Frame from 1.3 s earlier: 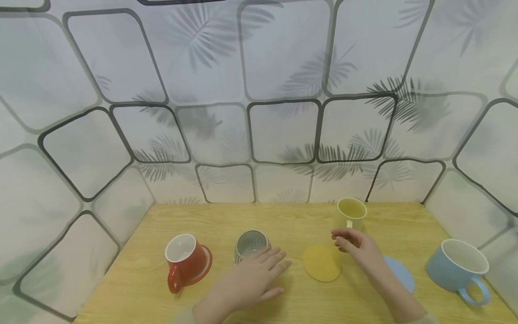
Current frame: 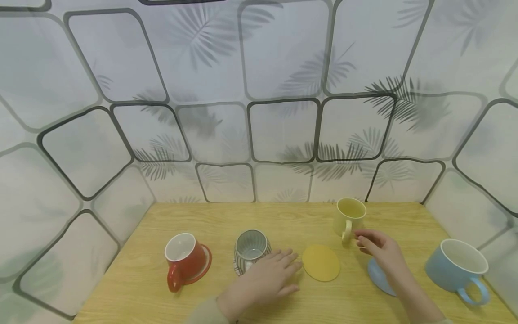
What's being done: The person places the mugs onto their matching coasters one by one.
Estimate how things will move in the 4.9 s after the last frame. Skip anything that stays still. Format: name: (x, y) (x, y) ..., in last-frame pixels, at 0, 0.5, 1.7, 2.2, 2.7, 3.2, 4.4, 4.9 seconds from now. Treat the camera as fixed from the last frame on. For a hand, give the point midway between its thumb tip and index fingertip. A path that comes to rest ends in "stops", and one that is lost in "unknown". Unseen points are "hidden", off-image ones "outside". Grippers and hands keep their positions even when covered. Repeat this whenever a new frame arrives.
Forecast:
left hand: (301, 274) (306, 272) (309, 258) unknown
right hand: (357, 234) (356, 235) (354, 231) (351, 231) (346, 229) (342, 227) stops

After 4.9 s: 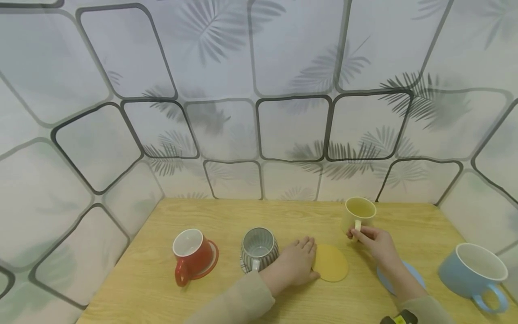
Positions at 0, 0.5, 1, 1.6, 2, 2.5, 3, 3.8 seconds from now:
yellow mug: (359, 217) (356, 217) (357, 219) (354, 225) (352, 230) (349, 235) (343, 239) (337, 245)
right hand: (349, 231) (348, 232) (349, 236) (349, 246) (347, 251) (345, 256) (341, 260) (335, 267)

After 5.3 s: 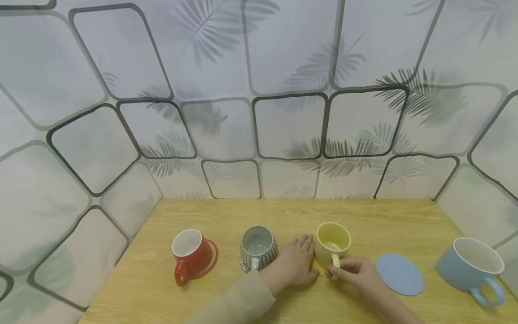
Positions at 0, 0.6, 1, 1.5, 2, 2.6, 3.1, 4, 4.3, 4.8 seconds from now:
yellow mug: (332, 246) (333, 245) (332, 246) (334, 241) (335, 243) (338, 234) stops
left hand: (316, 256) (316, 256) (316, 256) (314, 256) (314, 253) (315, 245) (318, 239) (344, 249) (355, 254) (367, 263)
right hand: (329, 270) (328, 270) (328, 269) (328, 269) (330, 270) (340, 263) (351, 255) (372, 253) (380, 254) (397, 256)

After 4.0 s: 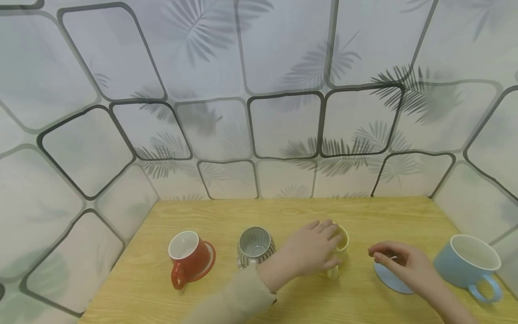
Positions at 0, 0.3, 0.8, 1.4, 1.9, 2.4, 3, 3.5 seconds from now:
left hand: (342, 248) (352, 253) (364, 262) (373, 269) (380, 276) (387, 289) (389, 288) (387, 284)
right hand: (370, 252) (378, 253) (395, 254) (413, 251) (424, 251) (434, 251) (453, 254) (467, 254)

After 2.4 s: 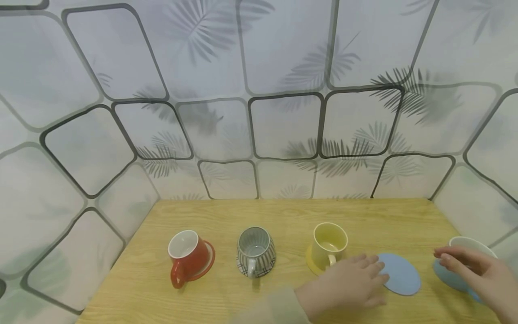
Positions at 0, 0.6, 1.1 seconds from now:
right hand: (432, 252) (451, 256) (466, 256)

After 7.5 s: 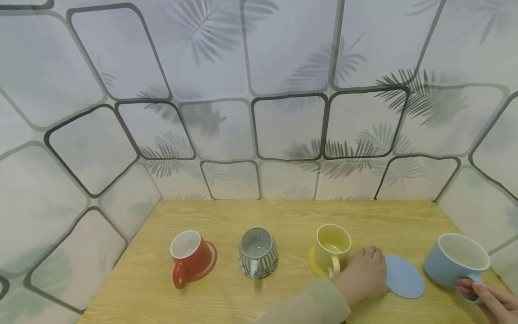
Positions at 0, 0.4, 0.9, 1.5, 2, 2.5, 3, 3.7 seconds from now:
light blue mug: (456, 262) (448, 263) (437, 264) (424, 264) (415, 263) stops
right hand: (468, 281) (462, 280) (448, 279) (433, 279) (424, 280) (418, 280) (414, 284) (407, 282)

